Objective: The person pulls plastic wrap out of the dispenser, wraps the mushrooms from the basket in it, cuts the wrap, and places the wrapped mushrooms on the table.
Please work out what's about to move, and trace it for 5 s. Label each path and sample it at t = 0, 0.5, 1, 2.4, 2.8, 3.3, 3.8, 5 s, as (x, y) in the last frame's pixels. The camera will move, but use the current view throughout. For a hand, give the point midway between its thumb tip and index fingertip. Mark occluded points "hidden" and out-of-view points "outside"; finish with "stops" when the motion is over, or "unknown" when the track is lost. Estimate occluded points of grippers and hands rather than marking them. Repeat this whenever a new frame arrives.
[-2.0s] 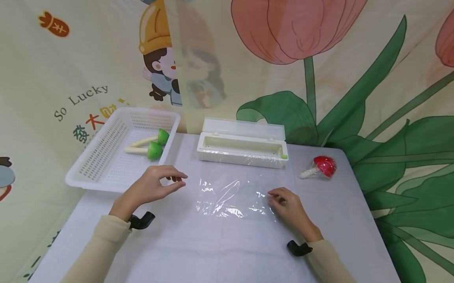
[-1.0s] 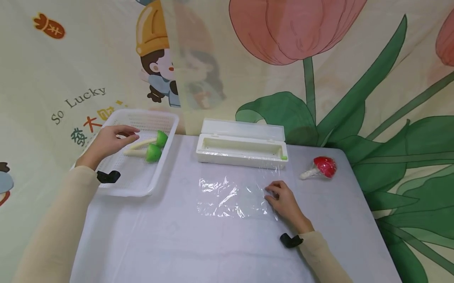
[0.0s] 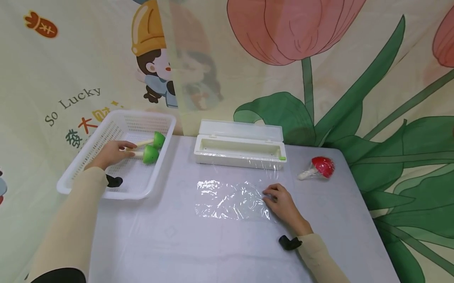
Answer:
green-capped toy mushroom: (145, 155) (146, 156) (148, 148) (208, 153) (239, 176) (247, 192) stops
clear plastic wrap sheet: (232, 198) (232, 198) (232, 198) (232, 197) (234, 199) (238, 201) (239, 201) (241, 194)
left hand: (132, 151) (133, 155) (132, 147) (193, 155) (225, 176) (236, 192) stops
right hand: (262, 198) (262, 197) (262, 197) (262, 196) (262, 196) (265, 195) (276, 203) (276, 196)

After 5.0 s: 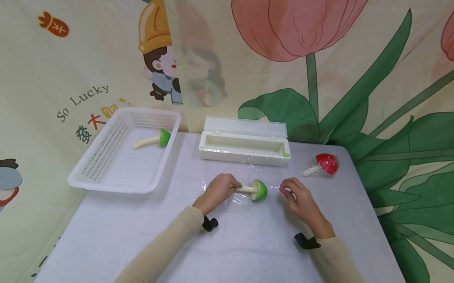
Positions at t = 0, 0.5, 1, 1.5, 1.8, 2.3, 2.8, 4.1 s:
clear plastic wrap sheet: (245, 189) (243, 187) (244, 187) (235, 188) (231, 189) (236, 183) (238, 180) (244, 177)
left hand: (238, 189) (236, 191) (236, 191) (211, 212) (206, 213) (209, 179) (219, 168) (231, 183)
right hand: (280, 192) (261, 181) (257, 184) (257, 183) (257, 183) (256, 184) (255, 183) (263, 177)

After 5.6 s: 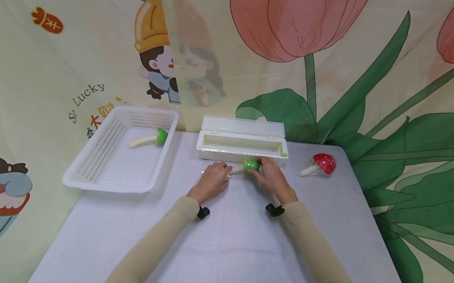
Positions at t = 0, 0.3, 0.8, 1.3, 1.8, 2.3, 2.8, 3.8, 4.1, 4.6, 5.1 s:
green-capped toy mushroom: (245, 167) (247, 168) (248, 175) (248, 176) (249, 177) (255, 180) stops
clear plastic wrap sheet: (238, 169) (239, 169) (240, 170) (241, 171) (241, 172) (222, 168) stops
small green slide cutter: (284, 154) (284, 154) (284, 154) (284, 154) (284, 154) (284, 154) (284, 154) (283, 154) (281, 154) (276, 154) (270, 154)
left hand: (228, 174) (229, 175) (228, 174) (229, 175) (233, 172) (253, 161) (274, 153) (282, 154) (280, 154) (274, 154) (270, 153)
right hand: (250, 166) (252, 168) (262, 167) (278, 158) (283, 153) stops

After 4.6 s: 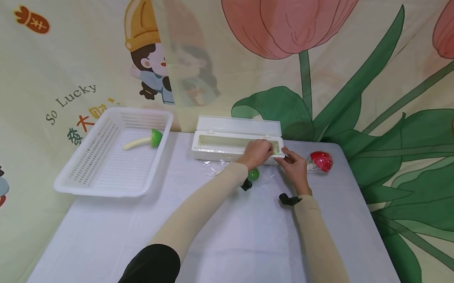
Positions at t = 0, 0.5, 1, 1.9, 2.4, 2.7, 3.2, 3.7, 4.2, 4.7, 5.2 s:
small green slide cutter: (272, 153) (266, 152) (267, 152) (265, 152) (255, 151) (252, 151) (243, 150) (241, 150) (230, 149) (221, 148) (216, 148)
left hand: (270, 153) (266, 152) (267, 151) (262, 152) (253, 151) (251, 151) (240, 151) (239, 151) (228, 150) (219, 149) (214, 148)

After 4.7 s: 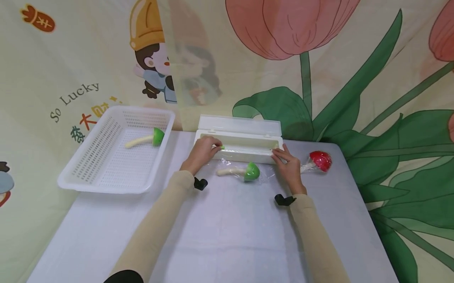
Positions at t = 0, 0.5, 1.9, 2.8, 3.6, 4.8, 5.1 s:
green-capped toy mushroom: (245, 172) (245, 172) (245, 172) (243, 171) (241, 183) (239, 180) (240, 180)
clear plastic wrap sheet: (240, 171) (240, 171) (240, 171) (238, 171) (235, 181) stops
small green slide cutter: (222, 147) (217, 147) (200, 148) stops
left hand: (220, 148) (215, 147) (201, 150) (229, 174) (227, 185) (223, 183) (222, 183)
right hand: (272, 153) (273, 153) (277, 153) (252, 175) (249, 180) stops

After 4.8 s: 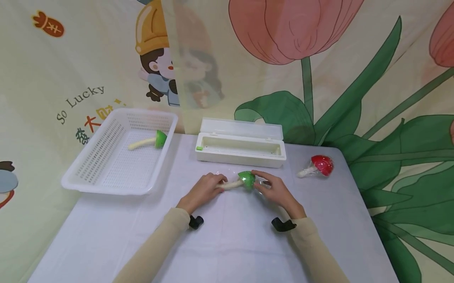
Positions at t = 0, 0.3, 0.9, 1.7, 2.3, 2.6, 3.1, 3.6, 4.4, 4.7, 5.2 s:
left hand: (224, 186) (223, 186) (218, 183) (214, 184) stops

